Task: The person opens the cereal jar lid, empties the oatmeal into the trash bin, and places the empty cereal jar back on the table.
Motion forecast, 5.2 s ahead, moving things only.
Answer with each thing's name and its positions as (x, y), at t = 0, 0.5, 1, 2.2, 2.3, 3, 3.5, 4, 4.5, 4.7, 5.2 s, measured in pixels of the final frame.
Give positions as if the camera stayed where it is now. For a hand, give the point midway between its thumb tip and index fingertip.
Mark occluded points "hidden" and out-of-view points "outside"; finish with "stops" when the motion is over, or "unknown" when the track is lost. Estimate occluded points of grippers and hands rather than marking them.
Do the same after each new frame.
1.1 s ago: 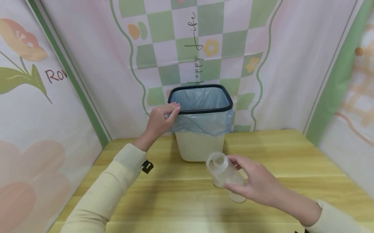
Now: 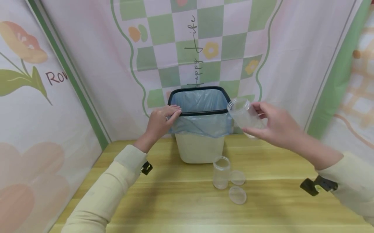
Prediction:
clear plastic jar: (245, 116) (239, 95) (228, 82) (216, 84) (215, 85) (215, 89) (214, 91) (213, 89) (212, 89) stops
right hand: (253, 121) (247, 98) (238, 84) (223, 84) (223, 85) (223, 89) (221, 90) (220, 90) (218, 90) stops

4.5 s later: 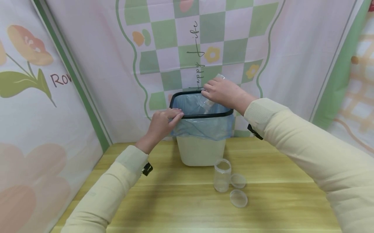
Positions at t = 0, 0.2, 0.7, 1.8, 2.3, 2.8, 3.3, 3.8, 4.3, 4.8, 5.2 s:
clear plastic jar: (213, 92) (213, 92) (212, 92) (209, 92) (207, 93) stops
right hand: (220, 93) (219, 93) (218, 93) (211, 96) (211, 98) (211, 98) (210, 100) (211, 98) (212, 97) stops

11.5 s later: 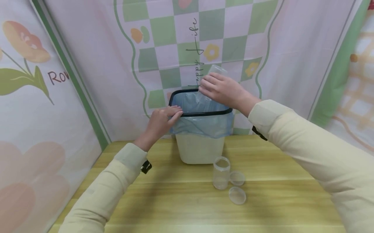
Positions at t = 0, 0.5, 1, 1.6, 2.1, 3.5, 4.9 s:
clear plastic jar: (212, 84) (218, 82) (227, 83) (247, 91) (252, 108) (239, 162) (213, 194)
left hand: (190, 112) (189, 111) (181, 111) (176, 115) (175, 118) (176, 132) (176, 145)
right hand: (213, 87) (223, 80) (238, 83) (255, 93) (258, 112) (244, 158) (218, 192)

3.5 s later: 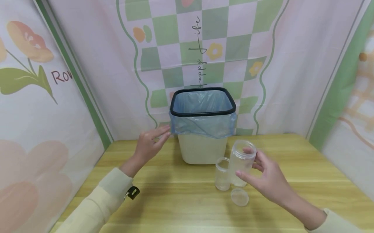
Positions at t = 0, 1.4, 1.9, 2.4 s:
clear plastic jar: (241, 164) (215, 195) (213, 196) hidden
left hand: (178, 132) (178, 145) (178, 147) unknown
right hand: (247, 160) (220, 193) (219, 196) unknown

